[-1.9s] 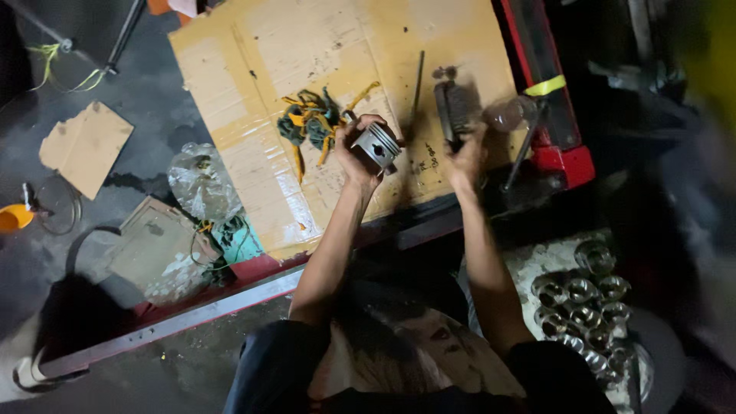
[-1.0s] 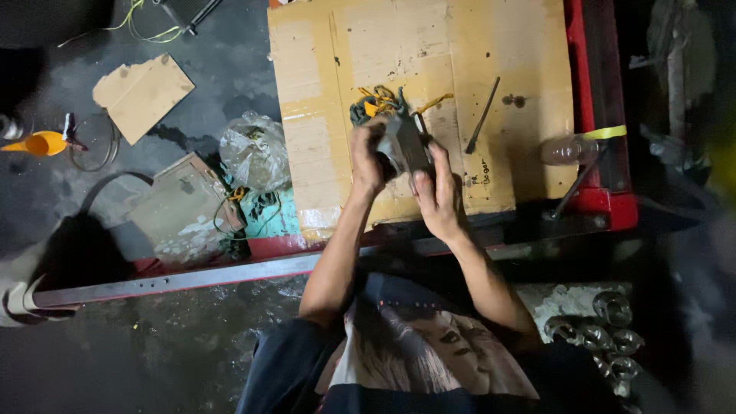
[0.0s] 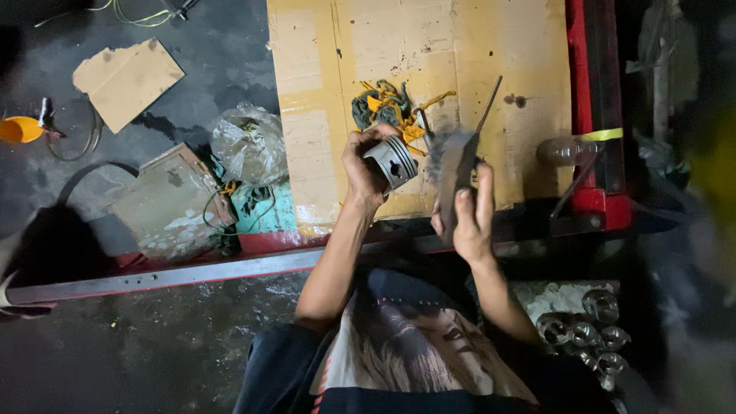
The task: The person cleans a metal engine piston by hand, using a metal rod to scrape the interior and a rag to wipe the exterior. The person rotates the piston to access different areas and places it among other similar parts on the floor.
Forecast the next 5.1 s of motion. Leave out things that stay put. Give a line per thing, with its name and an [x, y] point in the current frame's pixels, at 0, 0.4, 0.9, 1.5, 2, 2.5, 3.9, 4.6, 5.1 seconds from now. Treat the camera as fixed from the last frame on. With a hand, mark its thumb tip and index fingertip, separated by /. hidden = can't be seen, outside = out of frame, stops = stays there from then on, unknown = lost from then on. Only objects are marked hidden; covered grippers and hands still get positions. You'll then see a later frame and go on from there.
grooved metal engine piston: [391, 163] [397, 154] [338, 142] [340, 168] [325, 171] [328, 178] [327, 185] [314, 179] [327, 177]
wire brush with wooden handle: [454, 175] [434, 134] [385, 176] [353, 172] [354, 199] [357, 187] [347, 178] [332, 193] [333, 171]
left hand: [367, 131]/[392, 135] [365, 120]/[393, 123] [297, 116]/[335, 115] [294, 145]/[341, 145] [287, 154]/[330, 155] [300, 158]/[332, 157] [291, 157]/[327, 162] [289, 158]/[321, 162] [300, 153]/[324, 156]
right hand: [463, 188]/[465, 160] [435, 177]/[439, 150] [400, 198]/[410, 171] [381, 208]/[399, 176] [372, 215]/[390, 182] [383, 205]/[392, 176] [369, 200]/[388, 172] [360, 206]/[379, 175] [364, 200]/[381, 172]

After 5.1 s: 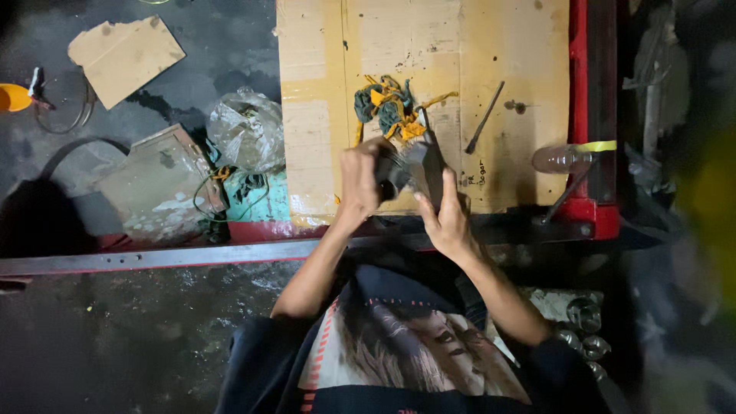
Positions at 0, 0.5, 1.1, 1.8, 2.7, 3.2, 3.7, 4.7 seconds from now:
grooved metal engine piston: [389, 175] [396, 172] [378, 165] [364, 158] [357, 160] [333, 165] [346, 157] [344, 159]
wire brush with wooden handle: [424, 170] [430, 176] [452, 183] [469, 111] [460, 131] [472, 142] stops
tangle of yellow and green rag strips: [386, 107] [386, 107] [386, 107] [386, 107] [386, 107] [374, 132] [394, 123] [391, 122]
left hand: [370, 149]/[384, 154] [371, 145]/[393, 150] [362, 131]/[369, 143] [343, 131]/[364, 134] [341, 141]/[355, 137] [312, 147]/[327, 147] [323, 137]/[333, 141] [329, 142]/[336, 146]
right hand: [417, 199]/[434, 173] [423, 200]/[444, 177] [436, 202]/[458, 176] [450, 133]/[473, 115] [422, 160]/[442, 137] [384, 147]/[392, 135] [419, 123]/[424, 118] [389, 151]/[390, 143]

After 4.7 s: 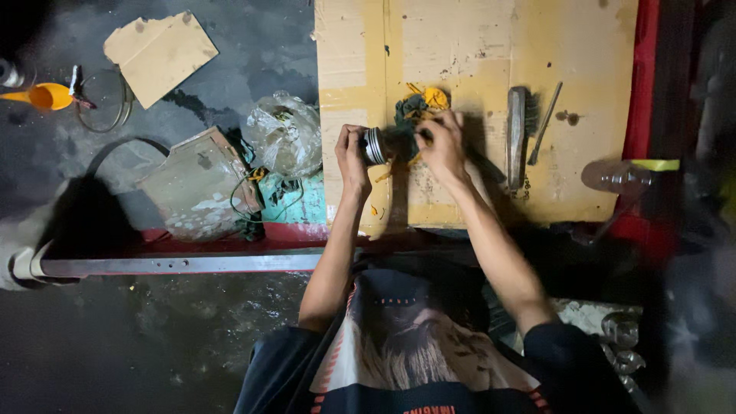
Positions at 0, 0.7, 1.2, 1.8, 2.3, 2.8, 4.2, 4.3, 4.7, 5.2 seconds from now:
grooved metal engine piston: [373, 146] hidden hidden hidden [416, 181] [395, 169] [415, 169] [420, 163] [403, 171] [401, 171]
green rag: [403, 140] [422, 161] [398, 149] [399, 163] [416, 117] [404, 155] [410, 200] [410, 183] [406, 128] [399, 129]
left hand: [357, 128]/[365, 133] [400, 133]/[403, 137] [381, 126]/[386, 131] [383, 133]/[386, 131] [400, 157]/[405, 155] [383, 134]/[389, 141] [399, 164]/[399, 141] [384, 160]/[391, 130] [386, 156]/[398, 142] [381, 157]/[393, 150]
right hand: [419, 137]/[420, 128] [415, 159]/[425, 152] [405, 148]/[408, 131] [406, 145]/[407, 131] [424, 104]/[419, 102] [413, 189]/[403, 173] [415, 179]/[405, 151] [408, 188]/[422, 130] [393, 201]/[419, 135] [424, 182]/[412, 153]

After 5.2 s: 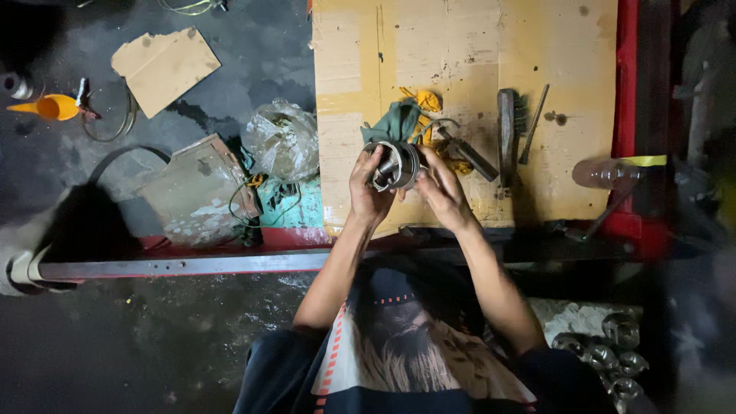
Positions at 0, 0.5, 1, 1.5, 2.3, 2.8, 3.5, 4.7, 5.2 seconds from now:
grooved metal engine piston: [394, 166] [405, 167] [416, 163] [425, 157] [431, 171] [429, 168] [437, 165] [459, 160] [443, 163]
green rag: [392, 124] [409, 126] [384, 145] [406, 146] [403, 164] [385, 168] [406, 166] [404, 173] [414, 172]
left hand: [374, 151]/[387, 145] [395, 154]/[393, 130] [379, 162]/[379, 149] [392, 164]/[401, 147] [411, 163]/[406, 154] [381, 157]/[379, 135] [402, 182]/[418, 162] [423, 203]/[438, 169] [416, 180]/[425, 156]
right hand: [417, 175]/[404, 148] [437, 161]/[406, 144] [447, 162]/[423, 149] [443, 161]/[430, 137] [455, 176]/[437, 147] [458, 165]/[434, 150] [465, 165]/[437, 148] [489, 166]/[458, 142] [462, 171]/[437, 144]

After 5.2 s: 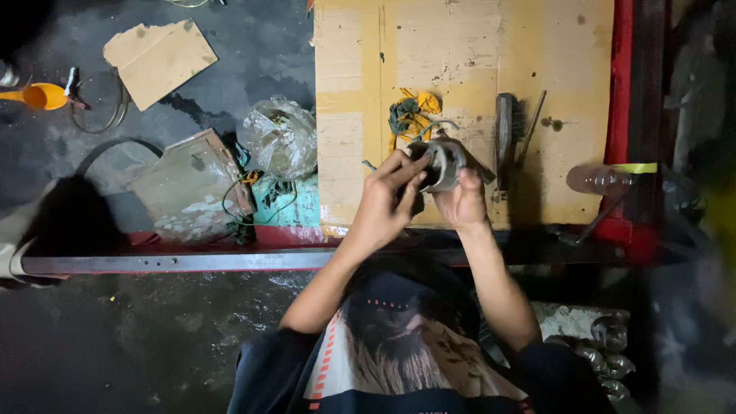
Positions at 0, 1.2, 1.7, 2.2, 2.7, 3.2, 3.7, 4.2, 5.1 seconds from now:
grooved metal engine piston: [443, 164] [420, 169] [405, 187] [410, 192] [392, 204] [414, 170] [449, 141] [448, 154] [439, 225]
green rag: [416, 173] [381, 212] [370, 216] [399, 170] [404, 160] [385, 178] [398, 152] [377, 178] [377, 178]
left hand: [418, 180]/[428, 157] [391, 184]/[407, 177] [380, 194]/[396, 185] [405, 196]/[413, 162] [395, 161]/[400, 158] [412, 140]/[414, 141] [380, 105]/[389, 144] [426, 173]/[423, 125] [429, 233]/[427, 198]
right hand: [461, 173]/[437, 145] [420, 192]/[438, 160] [415, 211]/[410, 208] [409, 211]/[419, 177] [403, 223]/[400, 193] [413, 192]/[439, 163] [437, 164]/[474, 133] [470, 156]/[447, 144] [464, 228]/[454, 214]

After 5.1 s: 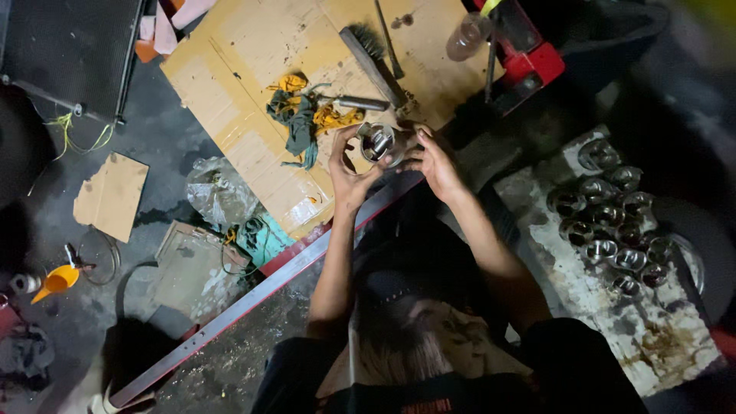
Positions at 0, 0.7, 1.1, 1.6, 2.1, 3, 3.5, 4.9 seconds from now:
grooved metal engine piston: [381, 144] [410, 203] [450, 224] [491, 222] [513, 188] [524, 172] stops
grooved metal engine piston: [565, 202] [565, 202] [565, 202] [565, 202] [565, 202] [565, 202] [555, 213] [571, 224]
left hand: [388, 159]/[364, 131] [410, 201]/[380, 184] [436, 217]/[408, 198] [470, 217]/[446, 193] [488, 197]/[471, 171] [456, 215]/[453, 194] [484, 224]/[483, 189] [464, 209]/[464, 196]
right hand: [423, 134]/[409, 130] [441, 165]/[426, 164] [477, 184]/[465, 178] [512, 185]/[502, 181] [545, 174]/[538, 169] [537, 177]/[529, 173] [538, 200]/[530, 196] [487, 211]/[492, 195]

